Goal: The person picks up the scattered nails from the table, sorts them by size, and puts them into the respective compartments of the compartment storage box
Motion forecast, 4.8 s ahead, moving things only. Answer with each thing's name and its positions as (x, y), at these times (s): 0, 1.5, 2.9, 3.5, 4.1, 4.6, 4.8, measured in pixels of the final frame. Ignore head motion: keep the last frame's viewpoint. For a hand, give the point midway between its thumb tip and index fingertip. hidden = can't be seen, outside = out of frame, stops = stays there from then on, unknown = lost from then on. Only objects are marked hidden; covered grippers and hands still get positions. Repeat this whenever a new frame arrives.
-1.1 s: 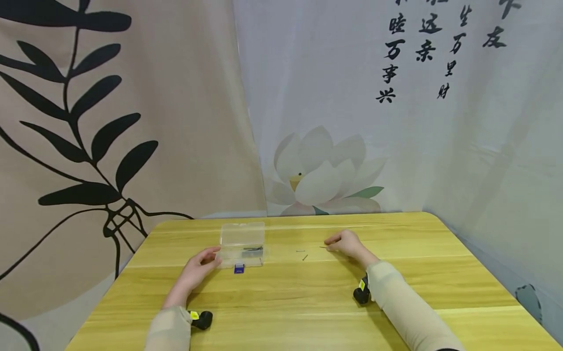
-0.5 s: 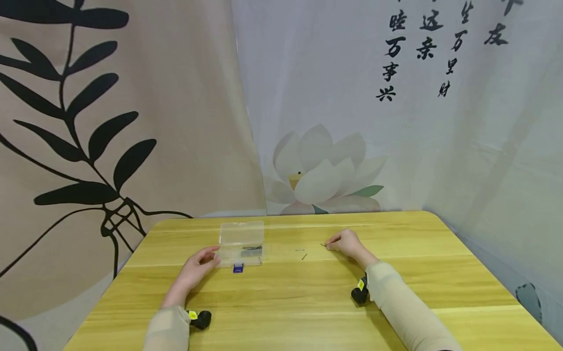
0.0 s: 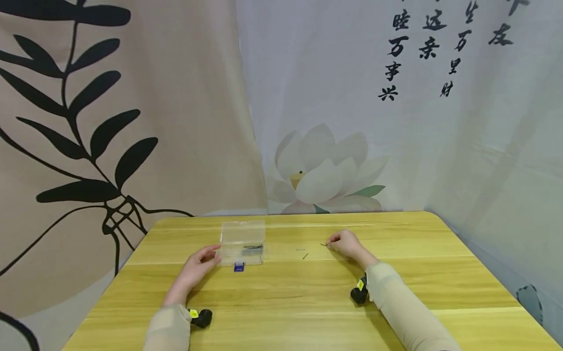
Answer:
small dark metal nail: (324, 245) (328, 218) (293, 228) (269, 236) (259, 248) (257, 252) hidden
right hand: (323, 245) (322, 217) (292, 227) (267, 235) (256, 249) stops

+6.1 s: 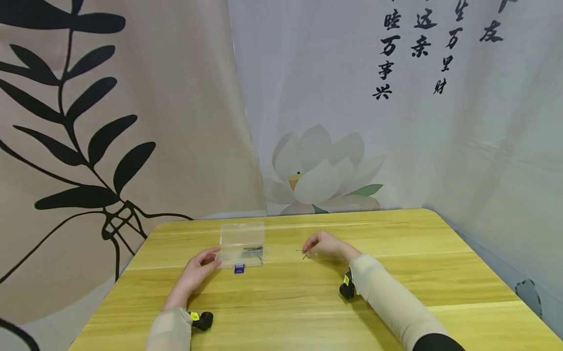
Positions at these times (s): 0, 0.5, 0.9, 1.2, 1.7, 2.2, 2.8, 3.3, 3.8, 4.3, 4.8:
small dark metal nail: (304, 256) (304, 256) (304, 257) (303, 249) (307, 228) (306, 215) (297, 220) (276, 234) (260, 246) (256, 252) hidden
right hand: (300, 252) (301, 255) (301, 255) (301, 248) (304, 229) (301, 215) (292, 219) (272, 233) (257, 244) (252, 253) (252, 253)

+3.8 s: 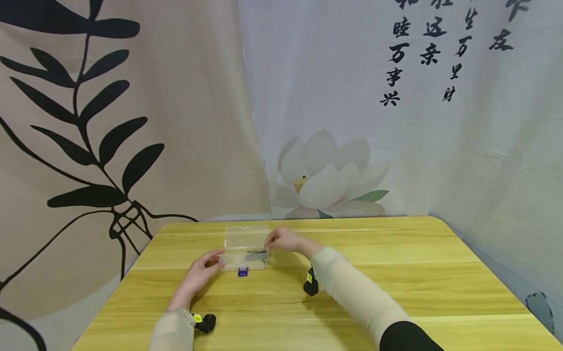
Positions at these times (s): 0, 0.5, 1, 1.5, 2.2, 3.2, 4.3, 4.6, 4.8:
thin silver metal nail: (304, 255) (304, 255) (304, 255) (304, 255) (304, 255) (305, 255) (300, 228) (285, 237) (275, 245)
right hand: (261, 247) (256, 256) (256, 257) (283, 241) (299, 255) (300, 252) (294, 227) (280, 237) (269, 244)

